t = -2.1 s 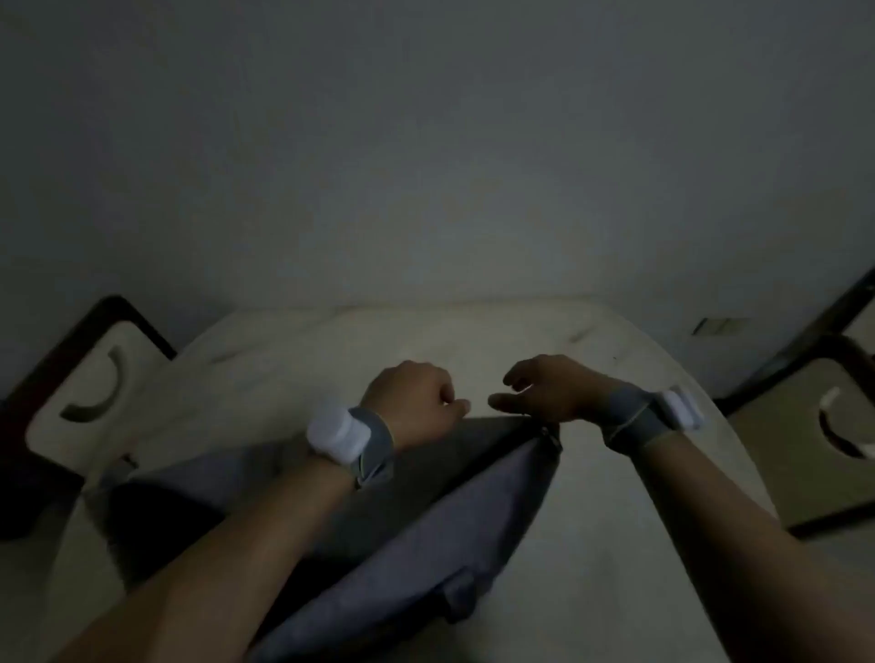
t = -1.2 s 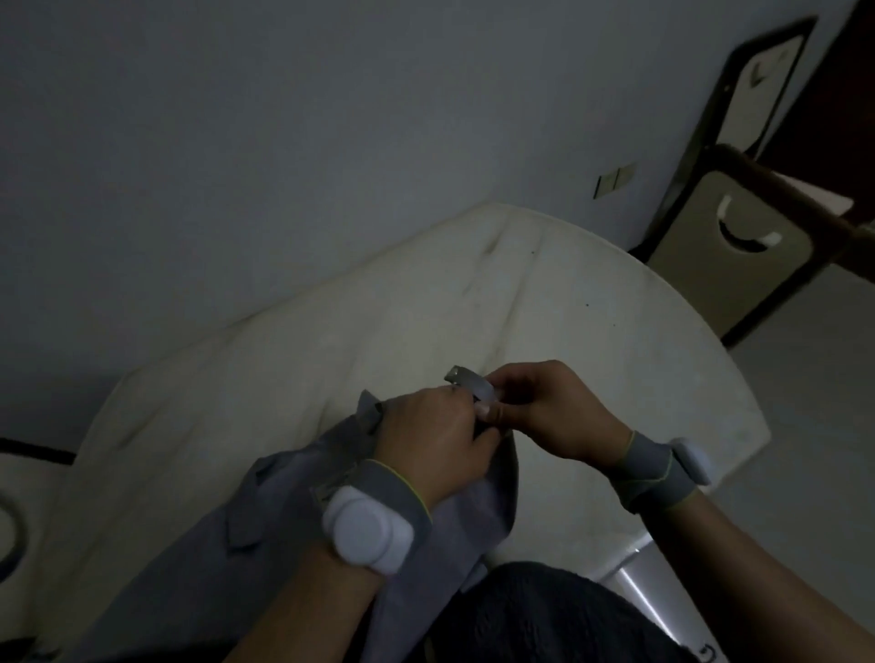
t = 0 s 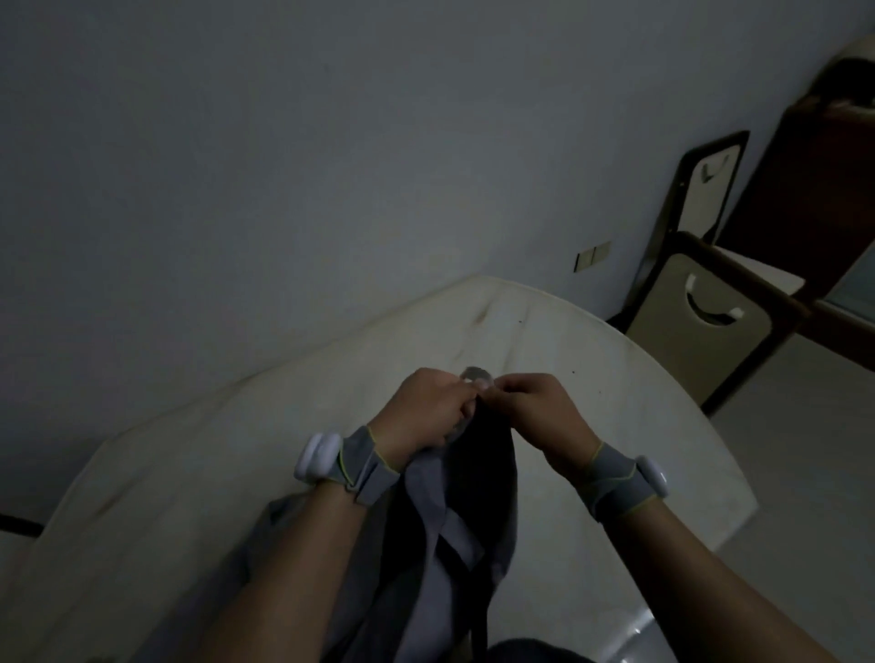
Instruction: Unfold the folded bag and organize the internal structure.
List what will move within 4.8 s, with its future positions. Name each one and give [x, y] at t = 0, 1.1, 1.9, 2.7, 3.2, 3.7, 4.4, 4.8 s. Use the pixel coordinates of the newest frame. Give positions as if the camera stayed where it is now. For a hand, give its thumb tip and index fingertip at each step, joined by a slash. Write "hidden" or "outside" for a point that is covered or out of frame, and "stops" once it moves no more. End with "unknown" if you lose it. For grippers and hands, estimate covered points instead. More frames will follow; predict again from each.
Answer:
gray-purple zippered travel bag: [390, 574] [352, 595] [400, 537] [393, 535] [390, 521] [393, 511] stops
left hand: [476, 391]/[471, 416] [403, 410]/[386, 445] [395, 401]/[377, 437] [293, 457]/[272, 496] [231, 468]/[220, 509] [195, 506]/[192, 529] [359, 409]/[355, 417] [304, 424]/[296, 439]
right hand: [475, 383]/[485, 411] [419, 420]/[416, 423] [411, 419]/[400, 417] [323, 459]/[314, 446] [321, 437]/[316, 435] [322, 417]/[326, 411] [420, 552]/[444, 548] [399, 520]/[400, 505]

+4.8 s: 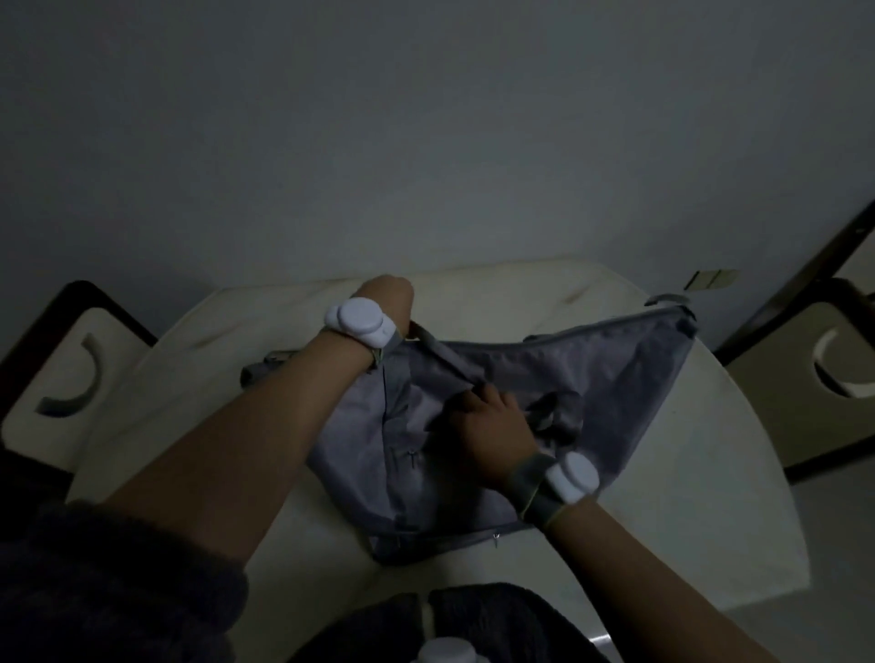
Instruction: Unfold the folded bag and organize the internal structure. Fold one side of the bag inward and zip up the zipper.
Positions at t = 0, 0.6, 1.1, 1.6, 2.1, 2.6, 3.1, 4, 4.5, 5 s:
gray-purple zippered travel bag: [451, 431] [490, 435] [466, 414] [475, 431] [469, 427] [458, 430] [445, 377] [428, 342] [420, 420] [418, 462]
left hand: [398, 322]/[389, 330] [466, 437]/[484, 417] [416, 438]/[398, 448] [411, 440]/[417, 450] [416, 446]/[398, 452] [423, 443]/[391, 448] [417, 368]/[393, 347] [386, 430]/[383, 421] [383, 441]/[376, 422] [379, 476]/[379, 469]
right hand: [453, 436]/[456, 426] [501, 425]/[514, 412] [426, 450]/[439, 440] [406, 475]/[423, 469] [437, 450]/[451, 457] [524, 422]/[534, 426] [507, 457]/[512, 458] [498, 381]/[493, 371] [497, 435]/[502, 418] [551, 475]/[550, 461]

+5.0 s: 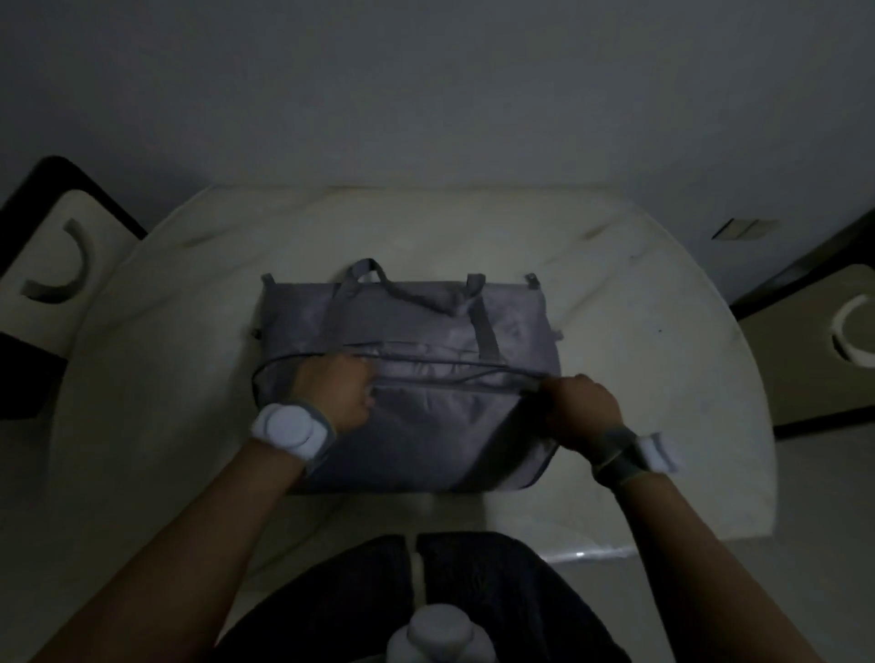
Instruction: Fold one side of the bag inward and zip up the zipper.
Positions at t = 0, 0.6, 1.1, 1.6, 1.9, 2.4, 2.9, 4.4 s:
gray-purple zippered travel bag: [410, 383] [411, 377] [410, 364] [411, 363] [413, 365] [424, 380] [421, 377] [426, 354]
left hand: [368, 392]/[370, 385] [373, 440]/[388, 429] [393, 420]/[373, 413] [384, 388]/[376, 393] [398, 396]/[393, 388] [411, 375]/[405, 365] [397, 353]/[383, 362] [426, 297]/[407, 287]
right hand: [543, 409]/[544, 396] [414, 398]/[437, 403] [398, 374]/[410, 380] [405, 378]/[410, 382] [419, 373]/[431, 394] [470, 367]/[481, 362] [500, 354]/[513, 366] [472, 328]/[476, 318]

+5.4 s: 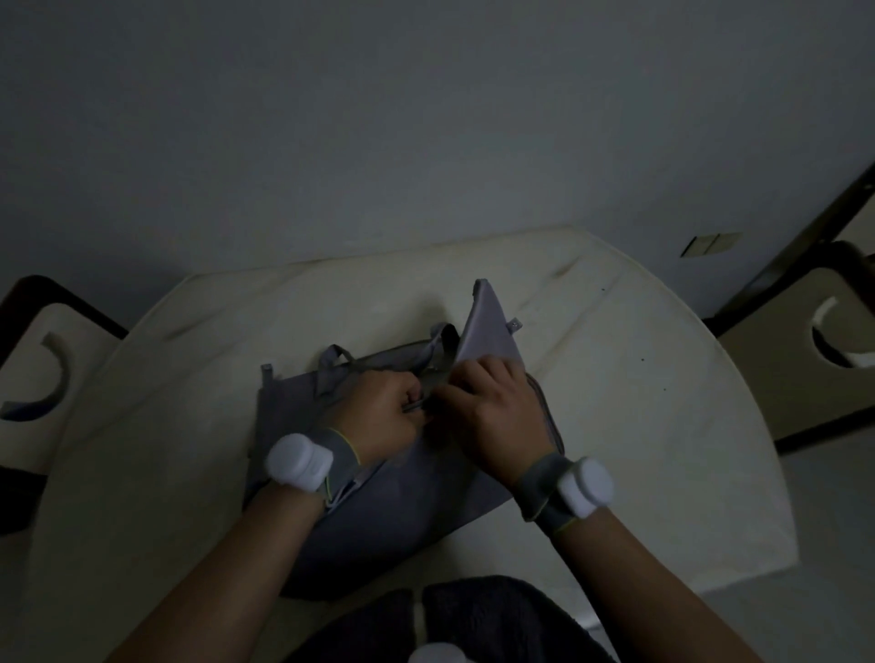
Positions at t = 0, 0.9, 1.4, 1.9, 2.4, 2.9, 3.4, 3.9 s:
gray-purple zippered travel bag: [410, 458] [410, 468] [407, 465] [416, 465] [411, 454] [434, 404] [438, 342] [446, 380]
left hand: [430, 410]/[412, 413] [429, 403]/[421, 405] [431, 410]/[422, 414] [451, 408]/[428, 419] [427, 394]/[406, 402] [488, 298]/[479, 289] [350, 357]/[334, 363] [360, 405]/[340, 410]
right hand: [440, 399]/[444, 394] [454, 399]/[467, 402] [474, 405]/[477, 405] [522, 364]/[535, 375] [499, 429]/[510, 422] [514, 326]/[512, 326] [395, 345]/[390, 332] [527, 404]/[516, 387]

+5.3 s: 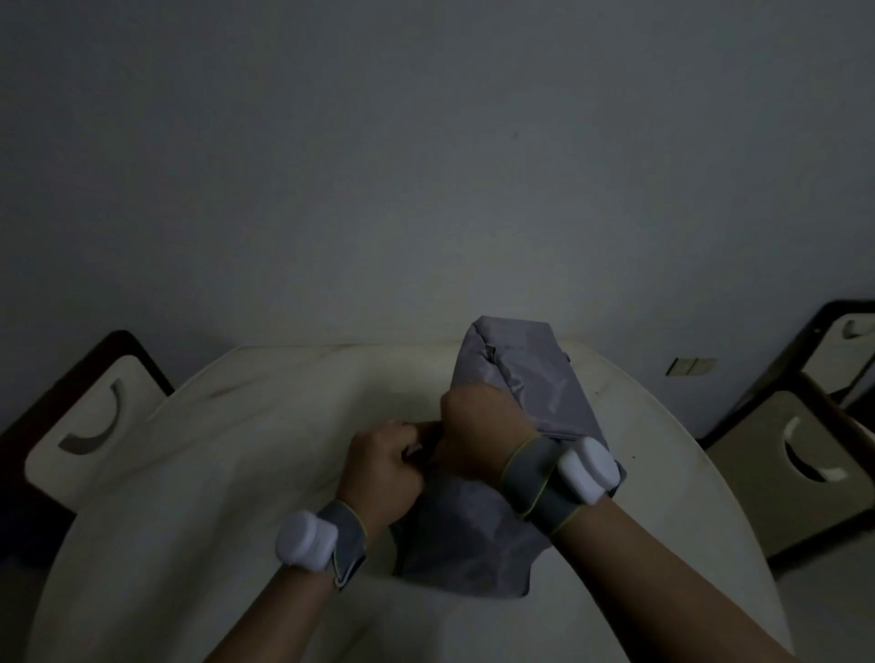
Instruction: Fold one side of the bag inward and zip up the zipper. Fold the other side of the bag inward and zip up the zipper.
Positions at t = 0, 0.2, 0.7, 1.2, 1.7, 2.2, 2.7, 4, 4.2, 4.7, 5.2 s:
gray-purple zippered travel bag: [499, 451] [502, 451] [511, 448] [516, 446] [477, 442] [477, 441] [519, 402] [446, 496] [453, 502] [461, 514] [462, 499]
left hand: [430, 453]/[444, 433] [432, 452]/[445, 430] [442, 450]/[437, 445] [463, 446]/[444, 463] [394, 434]/[387, 440] [519, 441]/[508, 436] [581, 320]/[569, 315] [351, 521]/[357, 486] [369, 550]/[370, 540] [400, 514]/[372, 498] [336, 508]/[329, 510]
right hand: [426, 429]/[451, 426] [437, 427]/[461, 434] [438, 412]/[452, 418] [444, 389]/[458, 391] [565, 414]/[585, 434] [573, 427]/[579, 436] [547, 360]/[568, 379] [473, 525]/[485, 524] [476, 530]/[480, 515] [533, 514]/[540, 511] [407, 498]/[404, 471]

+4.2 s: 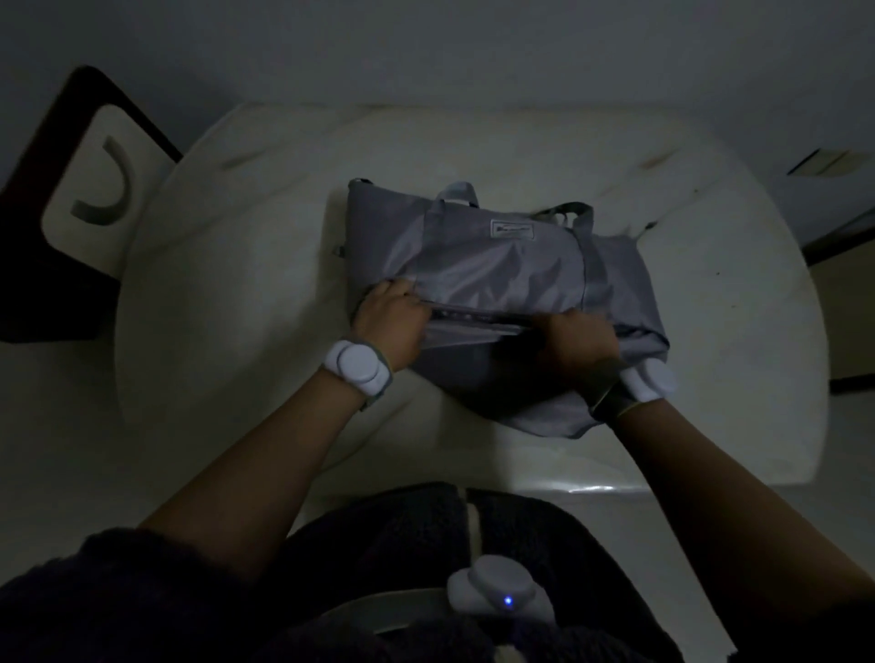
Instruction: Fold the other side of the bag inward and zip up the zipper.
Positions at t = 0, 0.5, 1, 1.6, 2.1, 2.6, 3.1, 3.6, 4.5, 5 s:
gray-purple zippered travel bag: [503, 308] [512, 322] [516, 306] [525, 305] [528, 296] [533, 298] [539, 301] [501, 313] [438, 312] [419, 311]
left hand: [408, 347]/[409, 337] [443, 316]/[411, 297] [371, 304]/[363, 306] [352, 303]/[361, 295] [357, 295]/[364, 285] [381, 272]/[380, 280] [399, 269]/[400, 263] [383, 289]/[374, 280] [392, 279]/[391, 277] [500, 321]/[497, 323]
right hand: [526, 339]/[532, 323] [596, 329]/[604, 326] [452, 301]/[449, 270] [367, 281]/[376, 294] [373, 289]/[382, 288] [362, 291]/[384, 270] [386, 262]/[399, 252] [522, 285]/[535, 289] [589, 303]/[600, 315] [586, 334]/[593, 342]

